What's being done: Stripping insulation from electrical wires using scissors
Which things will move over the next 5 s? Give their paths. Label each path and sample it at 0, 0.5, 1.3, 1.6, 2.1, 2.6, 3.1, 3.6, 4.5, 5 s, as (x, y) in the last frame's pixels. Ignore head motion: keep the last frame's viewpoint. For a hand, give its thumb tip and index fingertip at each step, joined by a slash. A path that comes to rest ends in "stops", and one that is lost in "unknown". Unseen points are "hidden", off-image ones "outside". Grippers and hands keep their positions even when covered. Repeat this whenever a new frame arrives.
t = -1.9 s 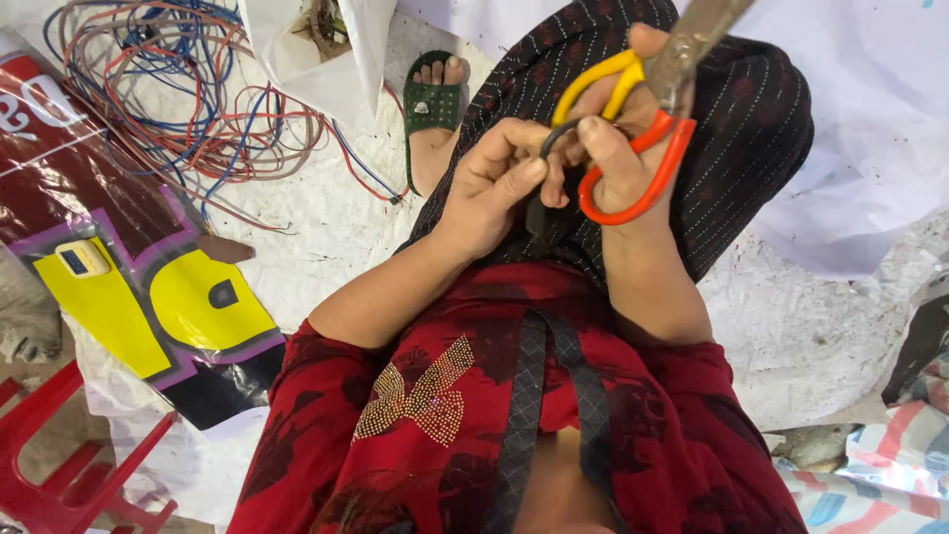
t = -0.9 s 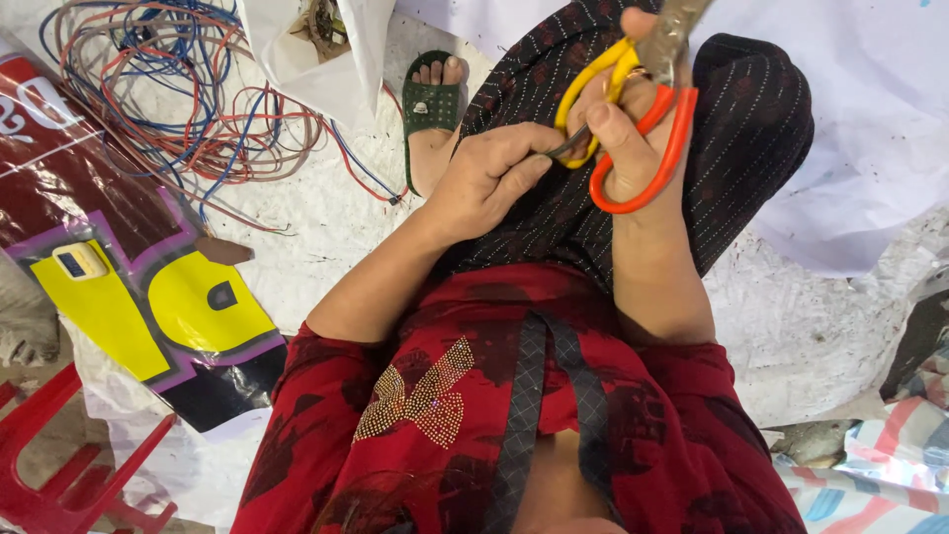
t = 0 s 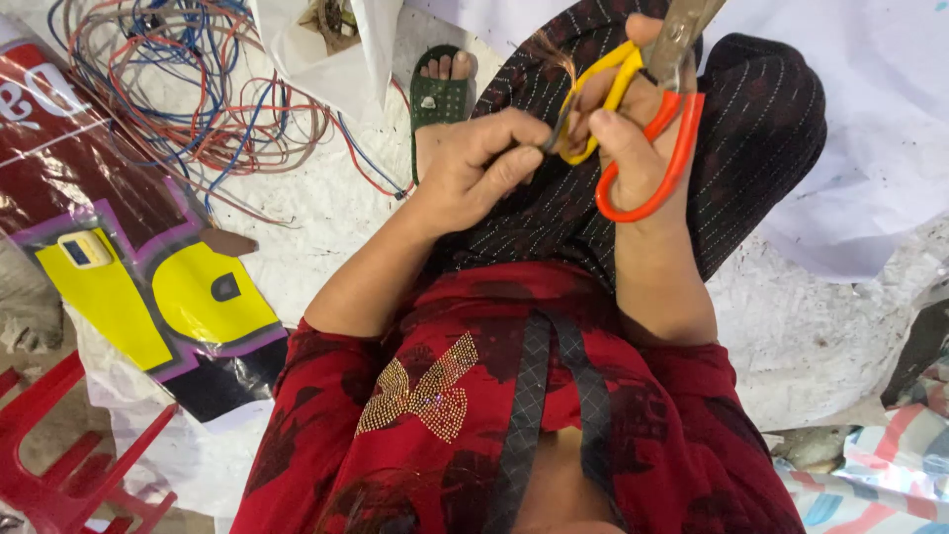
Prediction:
scissors with yellow and orange handles: (667, 56) (634, 102) (745, 59) (733, 56) (662, 81) (675, 51) (686, 41) (623, 92) (542, 97) (535, 101)
short black cable with copper end: (553, 141) (551, 127) (552, 144) (519, 110) (539, 143) (536, 142) (533, 139) (459, 65) (453, 63) (452, 55)
left hand: (540, 159)/(549, 149) (536, 137)/(536, 136) (530, 156)/(532, 165) (508, 128)/(509, 133) (529, 162)/(522, 164) (524, 153)/(528, 134) (516, 152)/(517, 137) (465, 85)/(461, 24) (471, 84)/(463, 26) (468, 81)/(469, 39)
right hand: (596, 116)/(638, 22) (573, 131)/(626, 57) (654, 101)/(737, 12) (647, 94)/(736, 7) (580, 112)/(647, 41) (610, 114)/(638, 24) (619, 111)/(646, 22) (571, 193)/(609, 50) (511, 187)/(557, 54) (496, 187)/(553, 53)

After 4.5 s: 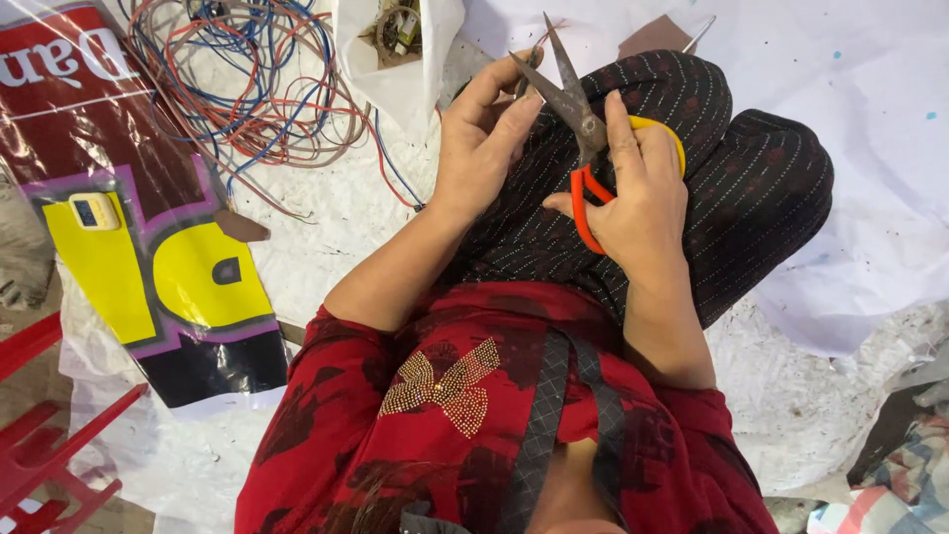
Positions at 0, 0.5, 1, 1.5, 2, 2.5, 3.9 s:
left hand: (536, 107)/(537, 56) (536, 103)/(541, 68) (531, 110)/(531, 86) (528, 103)/(518, 112) (527, 101)/(518, 110) (528, 97)/(513, 112) (535, 108)/(534, 71)
right hand: (545, 208)/(613, 95) (530, 206)/(610, 93) (528, 199)/(608, 94) (526, 191)/(607, 93) (526, 188)/(606, 91) (522, 183)/(608, 88) (519, 195)/(616, 90)

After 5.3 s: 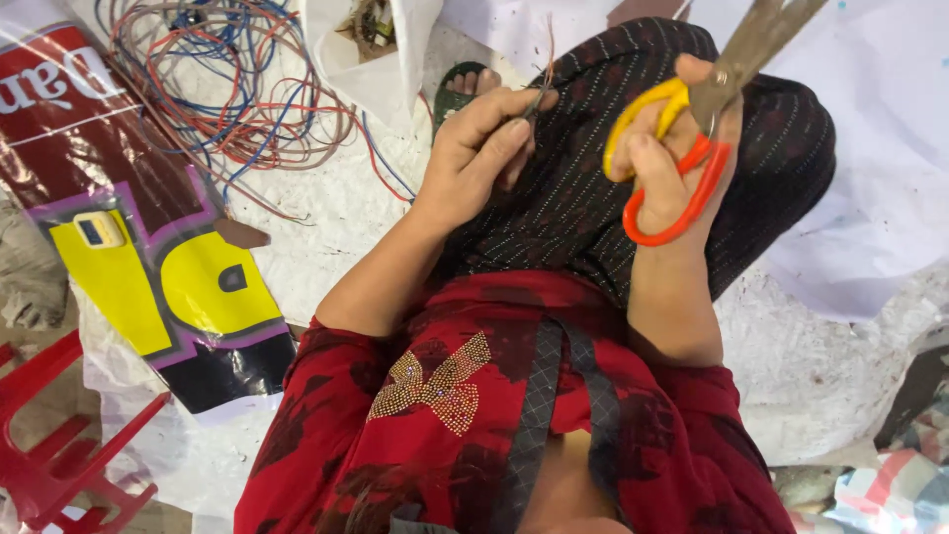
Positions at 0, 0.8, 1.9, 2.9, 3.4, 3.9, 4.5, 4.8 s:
scissors with yellow and orange handles: (712, 92) (692, 112) (583, 167) (677, 116) (688, 118) (765, 104) (729, 107) (595, 118)
short black cable with copper end: (532, 111) (559, 129) (519, 187) (535, 112) (584, 148) (601, 157) (529, 99) (519, 75)
left hand: (522, 126)/(546, 98) (551, 139)/(559, 127) (518, 181)/(534, 155) (525, 112)/(557, 125) (572, 161)/(582, 140) (582, 165)/(588, 168) (521, 102)/(536, 103) (509, 89)/(523, 49)
right hand: (648, 140)/(692, 66) (615, 153)/(674, 83) (561, 252)/(575, 124) (600, 160)/(664, 81) (610, 147)/(684, 73) (677, 133)/(761, 65) (684, 118)/(750, 46) (554, 194)/(609, 72)

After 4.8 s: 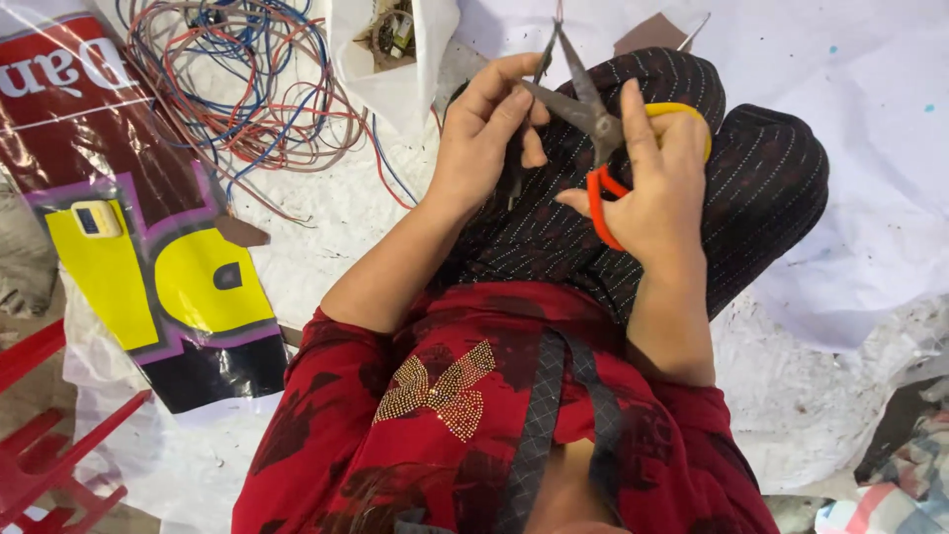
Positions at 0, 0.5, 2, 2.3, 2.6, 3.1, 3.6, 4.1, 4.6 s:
scissors with yellow and orange handles: (605, 131) (592, 127) (591, 131) (598, 130) (627, 123) (593, 121) (589, 127) (588, 126) (586, 119)
left hand: (524, 96)/(539, 58) (552, 115)/(552, 84) (551, 121)/(526, 129) (534, 121)/(542, 115) (519, 100)/(529, 55) (552, 126)/(553, 69) (547, 118)/(544, 78) (546, 112)/(547, 76) (549, 107)/(552, 72)
right hand: (560, 203)/(623, 86) (546, 173)/(618, 79) (550, 171)/(616, 83) (556, 197)/(617, 81) (568, 190)/(651, 74) (548, 178)/(609, 79) (540, 180)/(602, 87) (540, 170)/(603, 86) (543, 162)/(608, 85)

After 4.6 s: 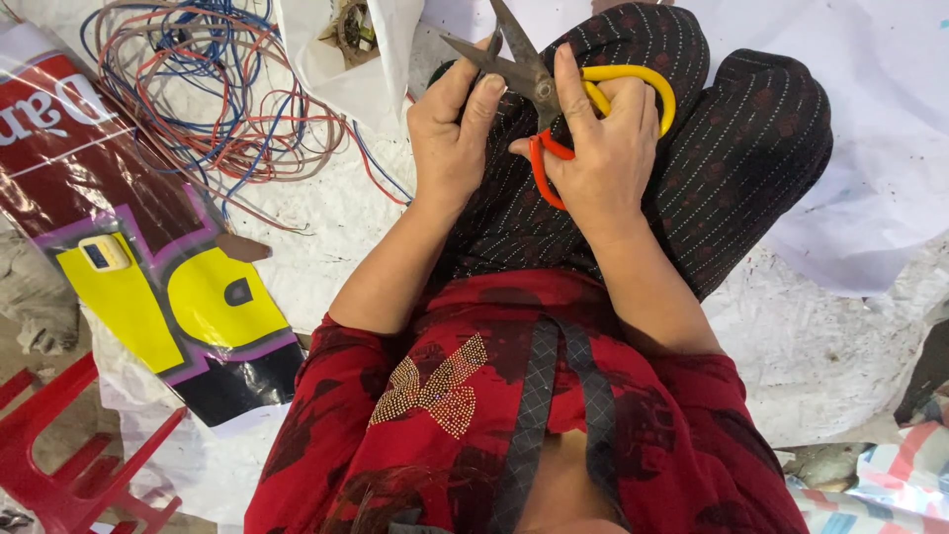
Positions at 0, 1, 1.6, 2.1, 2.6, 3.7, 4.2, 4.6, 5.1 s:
scissors with yellow and orange handles: (546, 92) (545, 100) (550, 100) (551, 103) (563, 89) (547, 102) (543, 101) (540, 116) (605, 92)
short black cable with copper end: (488, 62) (478, 78) (498, 74) (498, 72) (506, 86) (481, 65) (476, 66) (460, 89) (475, 79)
left hand: (499, 85)/(496, 48) (473, 98)/(487, 49) (497, 121)/(504, 59) (505, 107)/(505, 60) (507, 100)/(515, 84) (499, 94)/(491, 56) (495, 89)/(495, 64) (491, 103)/(488, 68) (475, 101)/(491, 58)
right hand: (512, 143)/(557, 52) (518, 145)/(557, 61) (509, 163)/(549, 54) (508, 162)/(559, 52) (503, 133)/(583, 41) (505, 153)/(560, 50) (510, 153)/(555, 54) (503, 155)/(548, 70) (536, 156)/(631, 31)

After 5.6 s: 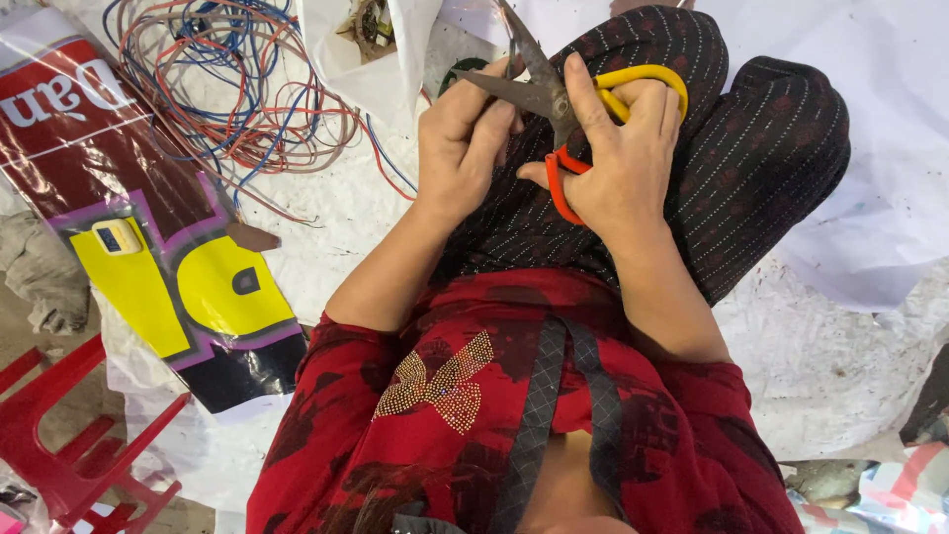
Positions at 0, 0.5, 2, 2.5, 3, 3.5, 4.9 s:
scissors with yellow and orange handles: (562, 108) (567, 107) (565, 105) (678, 60) (657, 88) (685, 81) (576, 116)
short black cable with copper end: (510, 74) (499, 98) (509, 68) (516, 124) (556, 136) (581, 146) (512, 81)
left hand: (506, 107)/(518, 59) (523, 104)/(520, 106) (514, 104)/(519, 55) (510, 148)/(521, 103) (543, 148)/(569, 135) (569, 158)/(581, 154) (523, 110)/(521, 63)
right hand: (515, 173)/(564, 64) (511, 165)/(576, 61) (525, 159)/(578, 56) (609, 101)/(704, 11) (602, 145)/(637, 47) (609, 128)/(662, 50) (542, 152)/(585, 75)

